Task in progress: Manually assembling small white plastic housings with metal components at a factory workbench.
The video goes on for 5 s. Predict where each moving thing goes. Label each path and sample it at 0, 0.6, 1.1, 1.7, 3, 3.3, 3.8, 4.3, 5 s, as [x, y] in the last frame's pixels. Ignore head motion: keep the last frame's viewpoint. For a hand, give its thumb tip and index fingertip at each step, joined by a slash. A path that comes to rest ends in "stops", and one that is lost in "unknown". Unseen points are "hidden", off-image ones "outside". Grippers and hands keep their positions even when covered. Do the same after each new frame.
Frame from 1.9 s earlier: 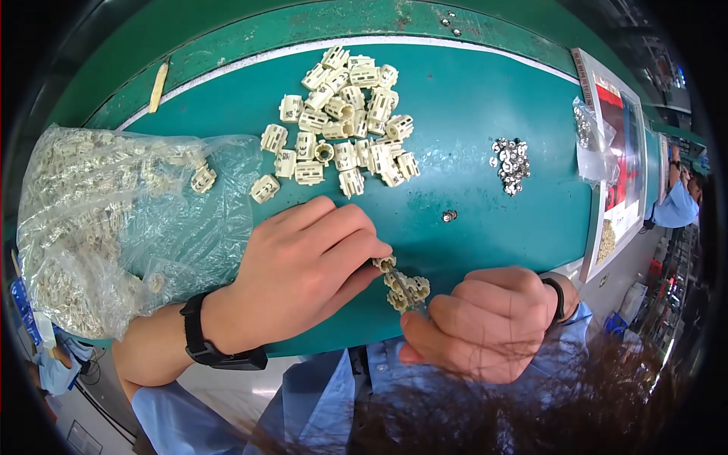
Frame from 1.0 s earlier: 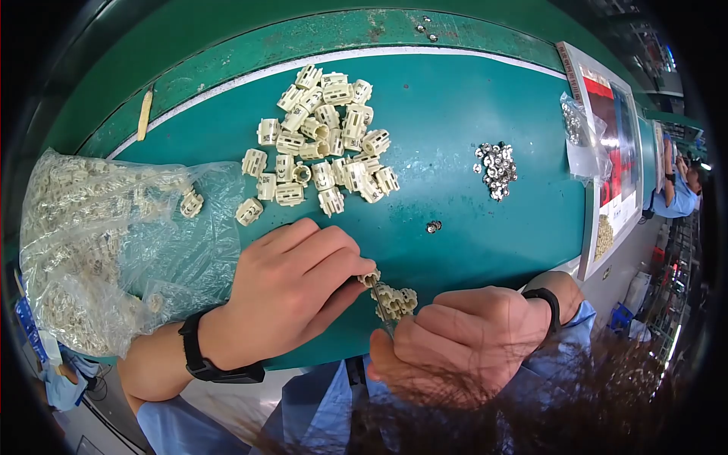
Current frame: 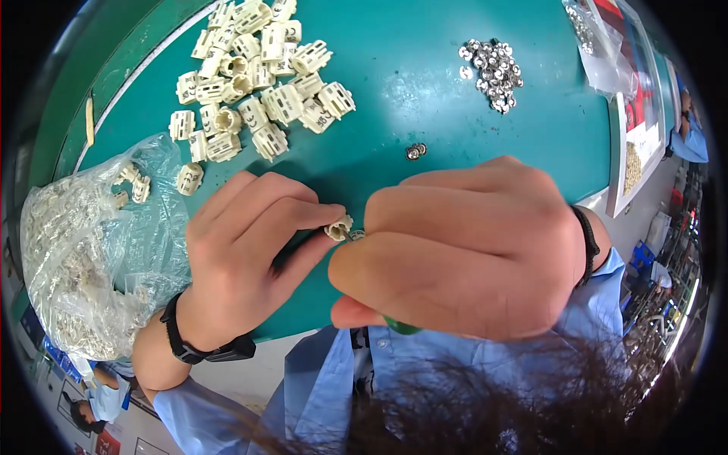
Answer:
green-handled screwdriver: [396, 321] [598, 124] [561, 103] stops
white plastic housing: [339, 227] [359, 250] [367, 249] stops
white plastic housing: [270, 141] [270, 141] [270, 141] [313, 157] [343, 222] [339, 222] [336, 222] [336, 223] [332, 228]
small round metal contact: [413, 152] [413, 152] [413, 152] hidden [381, 167] [366, 187] [367, 196] [339, 226] [337, 228]
left hand: [314, 235]/[324, 211] [337, 251]/[353, 231] [260, 172]/[262, 129] [297, 194]/[303, 168] [334, 238]/[336, 219] [325, 233]/[329, 217] [328, 231]/[330, 216] [333, 232]/[326, 215] [331, 240]/[329, 216]
right hand: [335, 305]/[361, 260] [579, 149]/[576, 124] [454, 158]/[440, 134] [423, 183]/[412, 172] [402, 172]/[383, 155] [391, 188]/[370, 173] [390, 200]/[372, 180] [368, 233]/[347, 212] [377, 232]/[353, 213]

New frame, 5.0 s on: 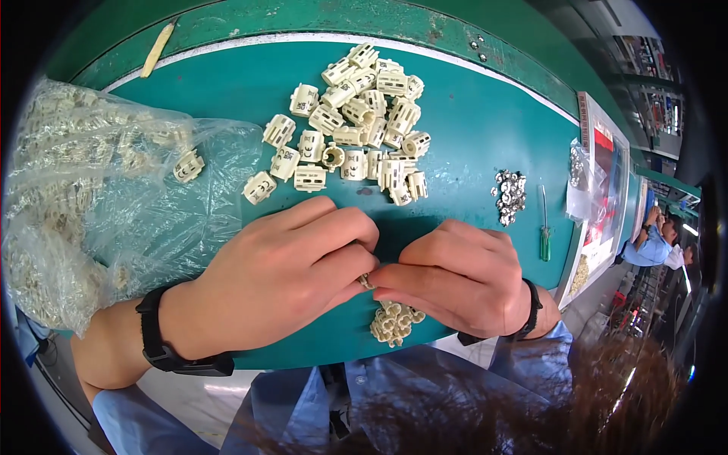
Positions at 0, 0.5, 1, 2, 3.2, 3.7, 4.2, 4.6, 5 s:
white plastic housing: [366, 280] [371, 310] stops
white plastic housing: [309, 177] [309, 177] [311, 192] [362, 274] hidden [374, 301] stops
white plastic housing: [259, 188] [259, 188] [259, 188] [259, 188] [259, 188] [263, 208] [357, 274] [354, 265] [375, 268]
small round metal contact: hidden [405, 250] [404, 249] [367, 274] hidden hidden hidden hidden hidden
small round metal contact: hidden hidden hidden hidden [452, 241] [445, 254] [432, 252] [420, 241] [415, 242]
left hand: [345, 289]/[359, 269] [336, 316]/[358, 284] [288, 211]/[310, 182] [343, 284]/[359, 267] [321, 292]/[367, 280] [240, 235]/[250, 193] [318, 283]/[350, 264] [327, 270]/[364, 257] [353, 279]/[376, 262]
right hand: [392, 292]/[387, 273] [414, 262]/[414, 240] [411, 256]/[414, 240] [399, 295]/[383, 271] [460, 249]/[465, 234] [458, 254]/[460, 245] [446, 255]/[443, 248] [433, 250]/[430, 235] [422, 254]/[420, 243]

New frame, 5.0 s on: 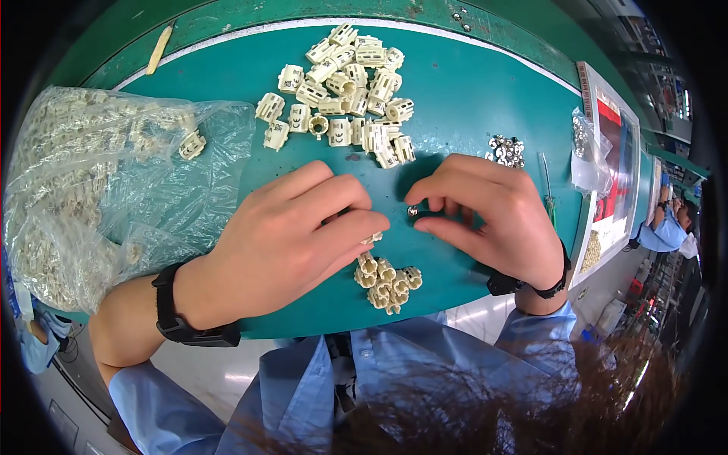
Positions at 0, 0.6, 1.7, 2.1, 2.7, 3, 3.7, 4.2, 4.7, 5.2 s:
white plastic housing: [373, 237] [379, 243] [378, 243] [376, 260] [382, 263] stops
white plastic housing: [358, 131] [358, 131] [358, 131] [358, 131] [358, 131] [362, 162] [369, 229] [368, 231] [368, 240] [370, 243]
small round metal contact: [413, 210] [390, 250] [382, 245] hidden hidden hidden hidden hidden hidden hidden
small round metal contact: hidden hidden hidden [520, 152] [478, 188] hidden hidden hidden [400, 214] [389, 236]
left hand: [353, 248]/[374, 230] [364, 254]/[371, 232] [363, 254]/[368, 233] [342, 262]/[374, 246] [336, 242]/[384, 234] [334, 182]/[379, 156] [358, 237]/[374, 222] [359, 241]/[374, 221] [354, 258]/[369, 235] [353, 255]/[359, 237]
right hand: [421, 224]/[417, 210] [402, 253]/[400, 240] [395, 258]/[392, 239] [510, 172]/[515, 149] [486, 194]/[487, 186] [460, 258]/[465, 246] [444, 307]/[453, 301] [411, 214]/[411, 202] [413, 224]/[407, 205] [400, 241]/[394, 226]

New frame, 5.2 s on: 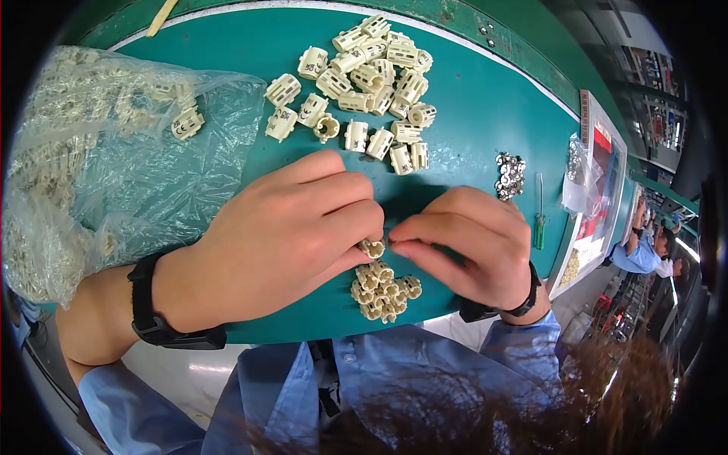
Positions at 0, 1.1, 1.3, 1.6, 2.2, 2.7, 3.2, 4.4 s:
white plastic housing: [372, 248] [371, 249] [374, 270] [373, 270] [372, 271] [381, 267] stops
small round metal contact: hidden hidden hidden [505, 208] [482, 235] hidden hidden [442, 210]
left hand: [349, 257]/[360, 240] [346, 262]/[362, 240] [337, 273]/[367, 255] [334, 271]/[371, 258] [331, 270]/[371, 260] [331, 200]/[384, 192] [303, 165]/[348, 137] [328, 249]/[364, 233]
right hand: [399, 247]/[397, 232] [407, 261]/[412, 239] [506, 223]/[518, 207] [501, 218]/[511, 203] [486, 244]/[490, 231] [444, 309]/[459, 292] [442, 314]/[455, 304] [456, 214]/[457, 196]

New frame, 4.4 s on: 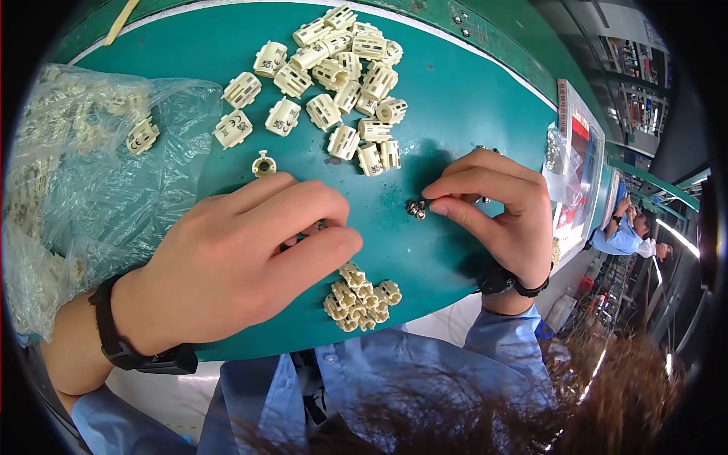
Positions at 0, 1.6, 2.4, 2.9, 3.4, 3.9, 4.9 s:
small round metal contact: [416, 209] hidden hidden [382, 234] [372, 243] [354, 253] hidden
left hand: [299, 259]/[334, 241] [315, 266]/[329, 256] [316, 263]/[328, 257] [317, 261]/[355, 226] [316, 262]/[332, 240] [327, 259]/[337, 238] [305, 269]/[333, 250]
right hand: [431, 212]/[431, 194] [397, 257]/[394, 242] [397, 256]/[392, 237] [391, 246]/[391, 222] [385, 252]/[381, 235] [367, 263]/[360, 244] [405, 243]/[406, 227]

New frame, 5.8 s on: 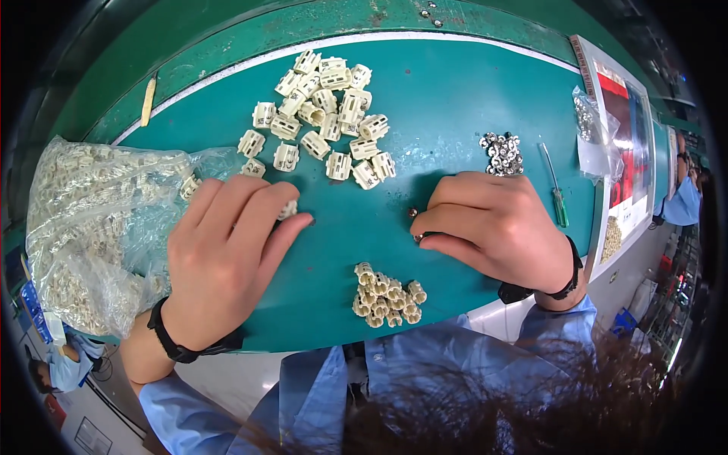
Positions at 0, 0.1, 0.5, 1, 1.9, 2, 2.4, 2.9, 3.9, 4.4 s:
white plastic housing: [288, 209] [318, 234] [363, 250] [366, 251] [377, 275] [376, 270] [376, 270] [376, 270] hidden hidden
white plastic housing: [365, 175] [365, 175] [365, 175] [365, 175] [365, 175] [365, 175] [372, 224] [379, 250] [377, 259] [380, 259]
small round metal contact: [417, 238] [416, 241] [398, 257] [371, 254] hidden hidden hidden hidden hidden hidden
small round metal contact: [413, 213] [413, 213] [413, 213] [414, 213] [416, 214] [416, 217] [417, 214] [416, 216] [386, 259] [388, 259]
left hand: [293, 223]/[285, 195] [308, 238]/[306, 213] [353, 262]/[362, 240] [362, 263]/[364, 239] [341, 272]/[373, 260] [339, 257]/[373, 242] [342, 230]/[364, 203] [364, 261]/[381, 242] [366, 271]/[373, 247] [367, 271]/[375, 246]
right hand: [430, 244]/[427, 229] [431, 246]/[427, 231] [411, 261]/[403, 247] [390, 258]/[380, 243] [435, 225]/[426, 208] [433, 226]/[425, 208] [429, 223]/[424, 208] [428, 222]/[423, 208] [401, 271]/[397, 254] [407, 266]/[405, 249]

